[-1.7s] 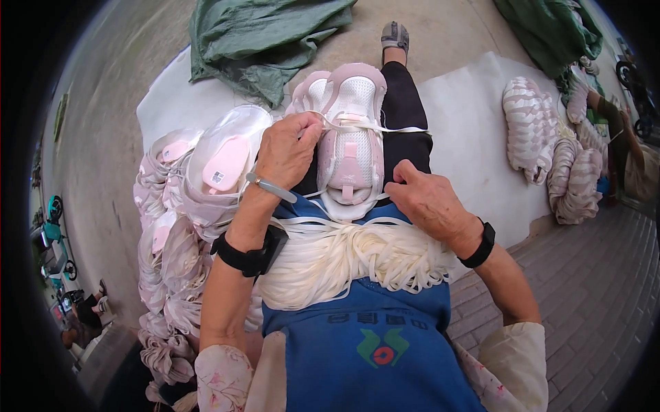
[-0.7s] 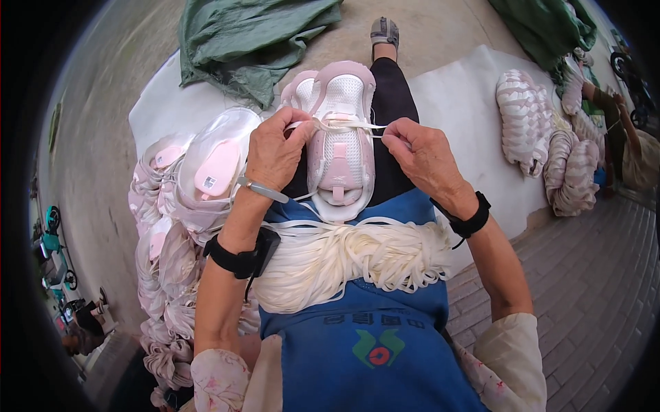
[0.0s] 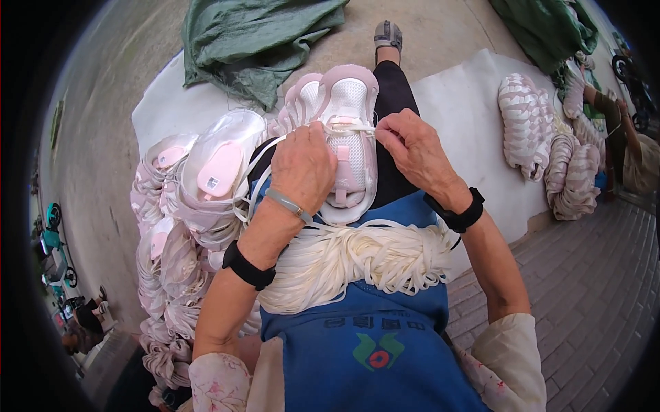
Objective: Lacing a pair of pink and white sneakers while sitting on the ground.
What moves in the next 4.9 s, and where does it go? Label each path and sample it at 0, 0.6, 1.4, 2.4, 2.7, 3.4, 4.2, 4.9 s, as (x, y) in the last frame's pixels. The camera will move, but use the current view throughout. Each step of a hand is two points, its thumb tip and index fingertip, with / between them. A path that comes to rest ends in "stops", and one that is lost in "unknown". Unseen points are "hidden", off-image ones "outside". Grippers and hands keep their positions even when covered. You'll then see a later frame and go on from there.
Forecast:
white flat shoelace: (346, 128) (348, 130) (346, 128) (344, 128) (344, 130) (345, 147) (354, 146) (357, 140)
left hand: (325, 148)/(319, 124) (321, 155)/(323, 132) (318, 145)/(321, 129) (329, 141)/(332, 136) (330, 147)/(332, 141) (341, 184)/(360, 196) (420, 291)/(422, 289) (333, 136)/(328, 129)
right hand: (382, 134)/(385, 134) (372, 134)/(375, 135) (374, 157)/(376, 144) (364, 151)/(365, 145) (356, 163)/(355, 154) (453, 351)/(432, 347) (372, 199)/(362, 218) (367, 196)/(361, 216)

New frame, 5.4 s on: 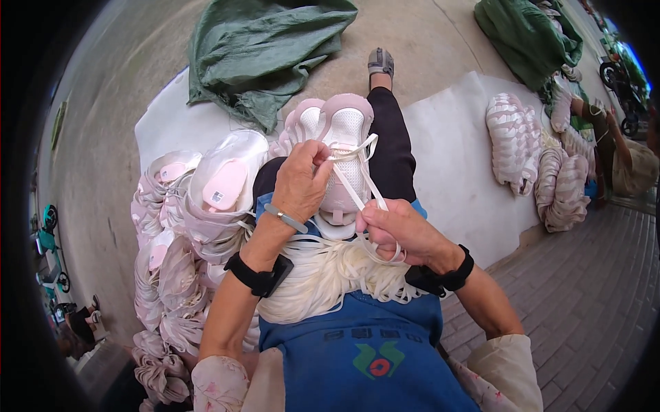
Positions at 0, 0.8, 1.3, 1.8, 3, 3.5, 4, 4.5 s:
left hand: (329, 163)/(323, 155) (348, 181)/(355, 195) (329, 187)/(330, 157) (326, 193)/(334, 158) (313, 261)/(302, 265) (313, 277)/(300, 285) (377, 285)/(361, 289) (379, 283)/(364, 286)
right hand: (365, 209)/(361, 228) (342, 259)/(346, 269) (374, 155)/(373, 143) (373, 160)/(373, 168) (354, 164)/(360, 153) (371, 156)/(373, 163) (349, 218)/(360, 202) (355, 210)/(353, 227)

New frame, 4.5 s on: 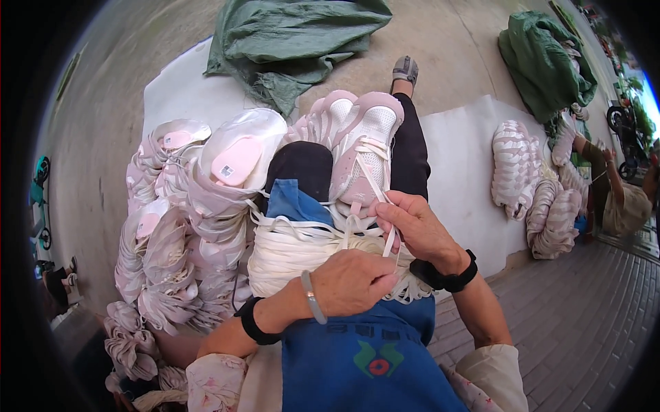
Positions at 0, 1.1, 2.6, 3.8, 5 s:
left hand: (391, 279)/(374, 281) (180, 193)/(186, 191) (331, 145)/(326, 144) (336, 150)/(325, 150) (341, 148)/(337, 152)
right hand: (378, 205)/(371, 221) (439, 201)/(429, 213) (396, 173)/(397, 170) (394, 167)/(398, 169) (396, 165)/(393, 169)

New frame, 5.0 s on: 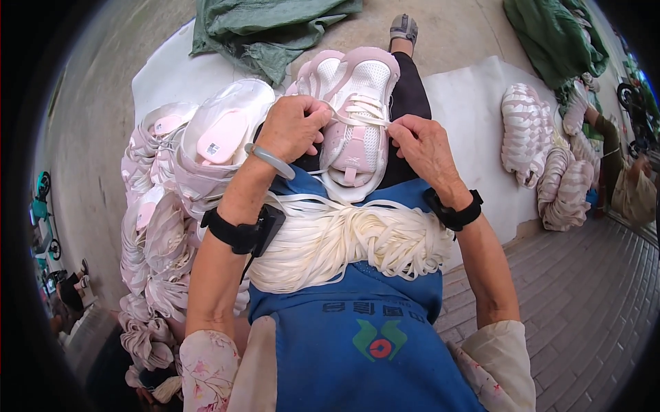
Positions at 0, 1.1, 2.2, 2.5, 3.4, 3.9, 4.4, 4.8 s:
white flat shoelace: (359, 114) (358, 110) (365, 113) (372, 111) (360, 109) stops
left hand: (331, 111)/(328, 116) (325, 135)/(326, 112) (339, 123)/(340, 116) (347, 209)/(346, 206) (344, 136)/(348, 125) (343, 131)/(348, 120) (335, 129)/(345, 120) (333, 129)/(343, 121)
right hand: (394, 127)/(392, 132) (384, 145)/(389, 130) (347, 207)/(353, 200) (391, 182)/(385, 173) (376, 135)/(381, 134) (372, 131)/(378, 132) (371, 127)/(378, 131) (365, 133)/(371, 135)

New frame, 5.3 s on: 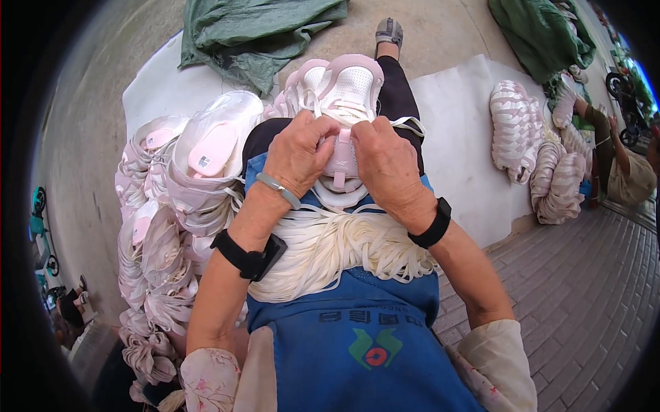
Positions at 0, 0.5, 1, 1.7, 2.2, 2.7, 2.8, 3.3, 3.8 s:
white flat shoelace: (346, 113) (345, 112) (347, 112) (346, 114) (348, 118) (349, 119) (351, 119) (338, 125) (340, 121)
left hand: (329, 138)/(333, 129) (330, 139)/(332, 129) (331, 139)/(333, 130) (329, 140)/(330, 133) (326, 139)/(323, 133) (316, 152)/(315, 169) (338, 153)/(335, 171) (268, 220)/(268, 235) (318, 247)/(313, 246)
right hand: (362, 147)/(363, 141) (360, 144)/(362, 138) (357, 137)/(362, 140) (366, 146)/(369, 141) (366, 137)/(368, 129) (294, 225)/(301, 219) (274, 284)/(276, 276) (366, 163)/(360, 153) (326, 168)/(328, 162)

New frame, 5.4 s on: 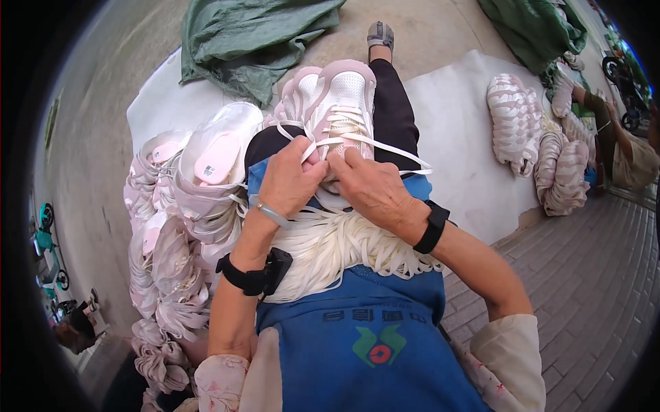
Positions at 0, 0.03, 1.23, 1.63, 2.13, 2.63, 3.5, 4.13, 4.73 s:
white flat shoelace: (343, 134) (341, 135) (323, 146) (342, 131) stops
left hand: (324, 160)/(308, 159) (322, 160)/(305, 161) (111, 229)/(115, 233) (128, 219)/(133, 210) (317, 127)/(309, 129) (323, 143)/(306, 153) (319, 150)/(305, 158) (307, 156)/(297, 161) (308, 154)/(298, 160)
right hand: (345, 178)/(344, 167) (344, 179)/(344, 169) (334, 122)/(346, 127) (377, 114)/(386, 122) (365, 139)/(373, 138) (350, 143)/(353, 133) (374, 170)/(373, 163) (360, 137)/(365, 135) (367, 129)/(372, 127)

